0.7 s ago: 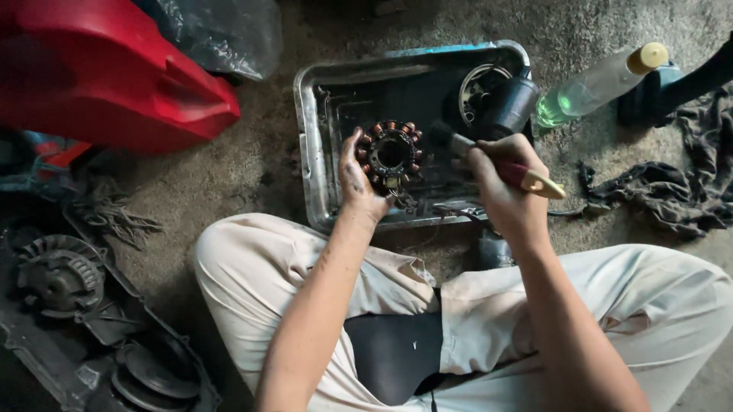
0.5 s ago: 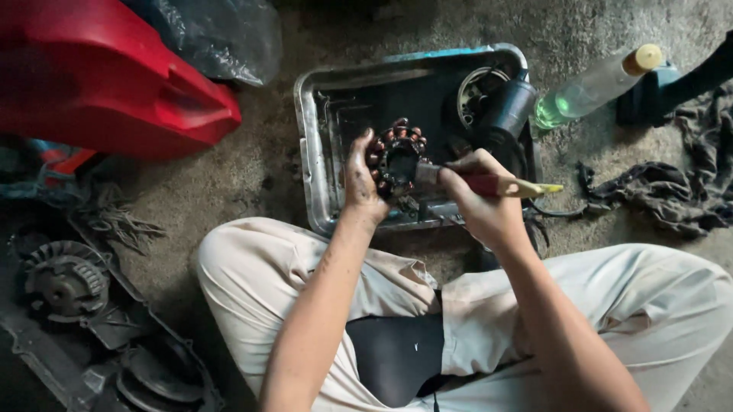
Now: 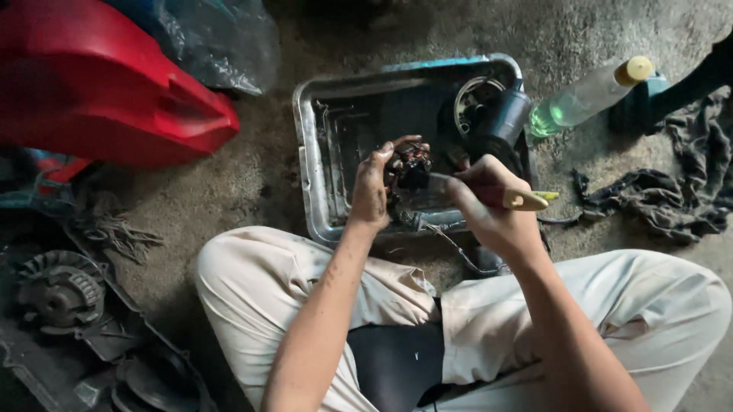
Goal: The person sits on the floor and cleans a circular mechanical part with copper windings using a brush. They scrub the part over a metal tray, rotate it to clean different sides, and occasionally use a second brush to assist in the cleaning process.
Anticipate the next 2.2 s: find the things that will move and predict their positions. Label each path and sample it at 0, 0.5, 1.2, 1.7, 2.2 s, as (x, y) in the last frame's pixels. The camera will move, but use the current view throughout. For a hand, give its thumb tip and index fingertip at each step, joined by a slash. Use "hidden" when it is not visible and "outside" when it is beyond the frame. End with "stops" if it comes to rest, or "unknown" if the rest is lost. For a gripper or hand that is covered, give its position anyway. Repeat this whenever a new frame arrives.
left hand: (386, 145)/(417, 139) (391, 147)/(416, 139) (381, 149)/(407, 138) (370, 143)/(398, 140) (375, 142)/(395, 144)
right hand: (451, 184)/(460, 187) (448, 188)/(453, 194) (442, 188)/(449, 194) (443, 180)/(450, 182) (429, 186)/(434, 188)

